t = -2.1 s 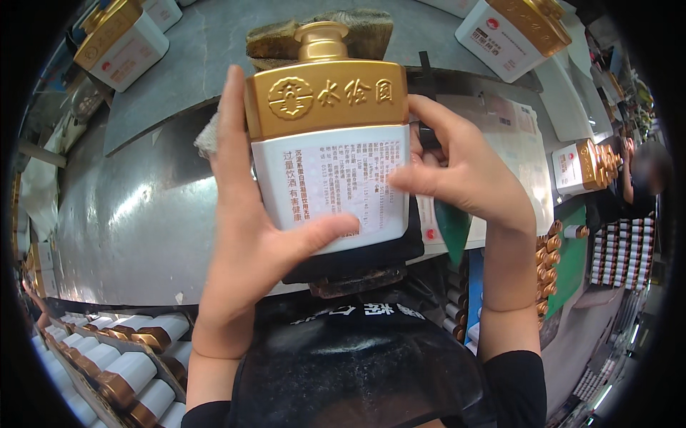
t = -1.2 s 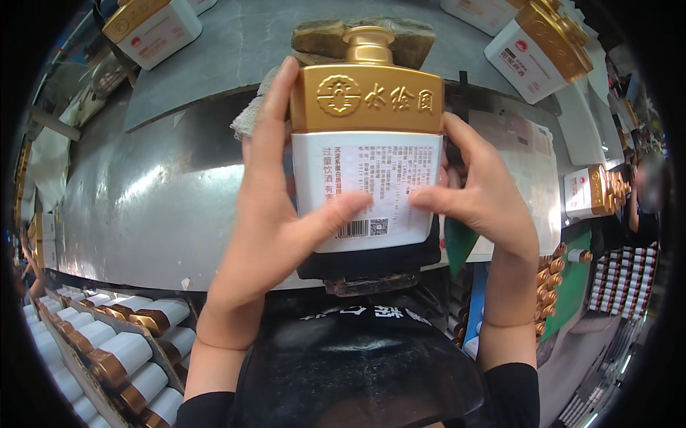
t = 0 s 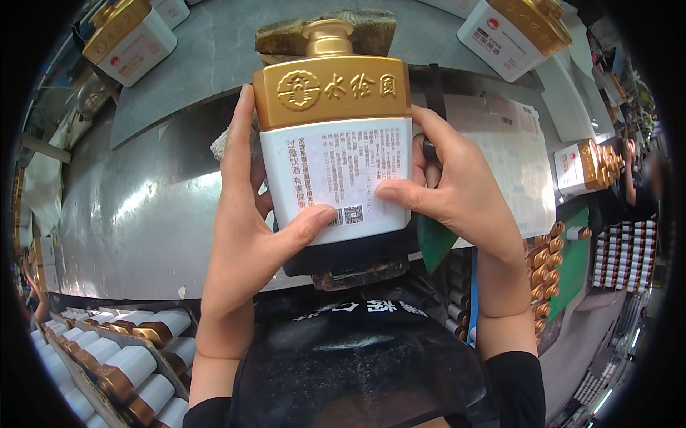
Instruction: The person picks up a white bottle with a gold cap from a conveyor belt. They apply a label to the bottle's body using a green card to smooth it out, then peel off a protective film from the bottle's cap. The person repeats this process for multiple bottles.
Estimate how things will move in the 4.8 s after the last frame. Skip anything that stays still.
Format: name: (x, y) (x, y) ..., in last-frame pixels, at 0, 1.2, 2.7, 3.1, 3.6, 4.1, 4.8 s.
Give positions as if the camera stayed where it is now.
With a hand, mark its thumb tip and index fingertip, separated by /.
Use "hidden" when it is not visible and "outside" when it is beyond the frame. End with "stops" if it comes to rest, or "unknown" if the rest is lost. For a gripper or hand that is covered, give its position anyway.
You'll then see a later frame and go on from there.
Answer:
white bottle with gold top: (334, 144) (337, 140) (336, 141) (336, 141) (336, 141) (336, 141) (357, 125)
green scraper card: (434, 241) (487, 139) (414, 235) (386, 230) (371, 267) (299, 180) (462, 207)
thin dark metal strip: (436, 91) hidden hidden (509, 294) (476, 335) (486, 243) (478, 144)
left hand: (334, 208)/(254, 91) (332, 215)/(258, 107) (238, 186)/(253, 145) (239, 187)/(252, 146) (242, 186)/(257, 145) (226, 195)/(250, 153) (333, 217)/(368, 150)
right hand: (383, 191)/(396, 116) (508, 78)/(460, 85) (443, 246)/(423, 246) (425, 269)/(403, 270) (397, 271)/(392, 286) (344, 231)/(309, 221) (422, 203)/(428, 141)

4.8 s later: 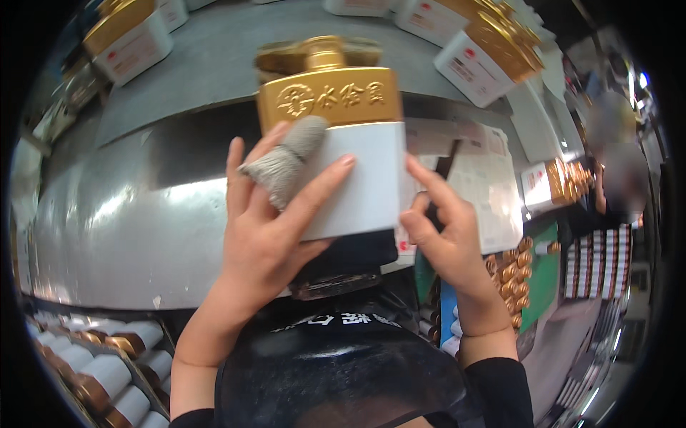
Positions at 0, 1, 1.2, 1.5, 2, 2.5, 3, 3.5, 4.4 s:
white bottle with gold top: (338, 144) (264, 164) (272, 169) (288, 162) (302, 157) (316, 149) (326, 152) (324, 155) (318, 154)
green scraper card: (433, 219) hidden hidden hidden (471, 277) (461, 273) (443, 268) (400, 253) (398, 248)
thin dark metal strip: (448, 163) (475, 213) (481, 227) (482, 255) hidden hidden hidden (421, 113) hidden
label with red logo and gold lettering: hidden (454, 205) (461, 218) (462, 233) (469, 237) (493, 237) (490, 228) (331, 198) (323, 186)
left hand: (312, 229)/(350, 166) (289, 244)/(206, 161) (297, 248)/(208, 166) (258, 231)/(196, 158) (209, 228)/(201, 176) (317, 260)/(353, 237) (302, 241)/(335, 208) (293, 217)/(251, 127) (319, 186)/(248, 96)
right hand: (396, 216)/(402, 161) (475, 235)/(470, 216) (478, 249)/(476, 227) (477, 269)/(479, 247) (477, 246)/(469, 253) (507, 246)/(511, 248) (506, 229)/(512, 231) (362, 182)/(367, 187) (350, 191)/(377, 128)

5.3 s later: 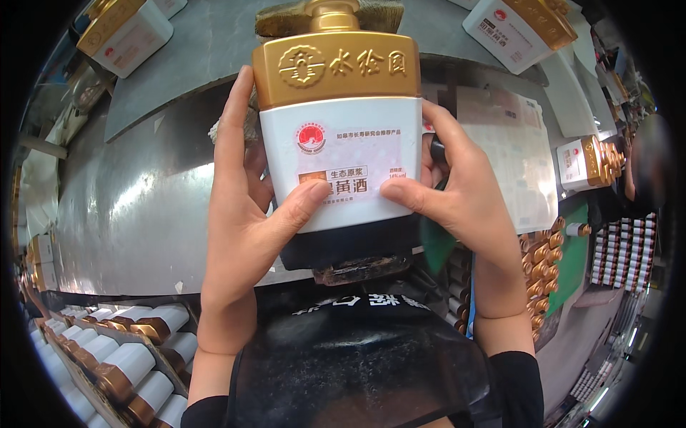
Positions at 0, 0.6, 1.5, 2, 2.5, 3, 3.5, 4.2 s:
white bottle with gold top: (340, 126) (340, 131) (350, 123) (349, 123) (347, 122) (354, 124) (353, 133) (356, 131)
green scraper card: (437, 244) (452, 264) (396, 339) (398, 347) (387, 350) (376, 355) stops
thin dark metal strip: (450, 101) (504, 133) (400, 222) (398, 222) (392, 219) stops
label with red logo and gold lettering: (348, 163) (347, 166) (362, 146) (363, 146) (362, 146) (352, 157) (357, 157) (364, 153)
left hand: (328, 178)/(255, 76) (277, 169)/(240, 79) (305, 178)/(362, 148) (313, 186)/(372, 150) (320, 182)/(378, 148) (361, 144)/(375, 67) (372, 115)/(380, 41) (379, 115)/(383, 39)
right hand: (386, 186)/(406, 116) (446, 181)/(425, 141) (386, 269)/(355, 258) (381, 271)/(348, 268) (366, 281)/(345, 251) (348, 282)/(339, 244) (346, 276)/(339, 242) (353, 271)/(334, 240)

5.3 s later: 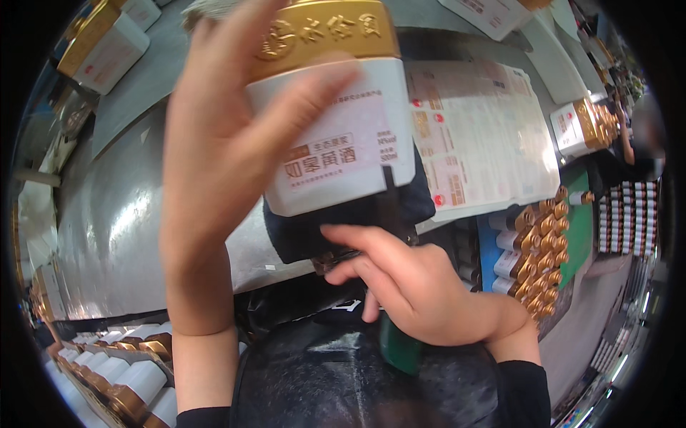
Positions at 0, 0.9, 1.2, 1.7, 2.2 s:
green scraper card: (400, 346) (451, 216) (452, 211) (451, 214) (487, 166)
thin dark metal strip: (394, 201) (443, 41) (438, 40) (436, 53) hidden
left hand: (274, 65)/outside (299, 164)/(230, 73) (309, 170)/(227, 75) (316, 171)/(229, 73) (311, 171)/(236, 72)
right hand: (352, 279)/(337, 235) (380, 142)/(420, 118) (383, 136)/(421, 118) (382, 151)/(419, 127) (457, 67)/(442, 85)

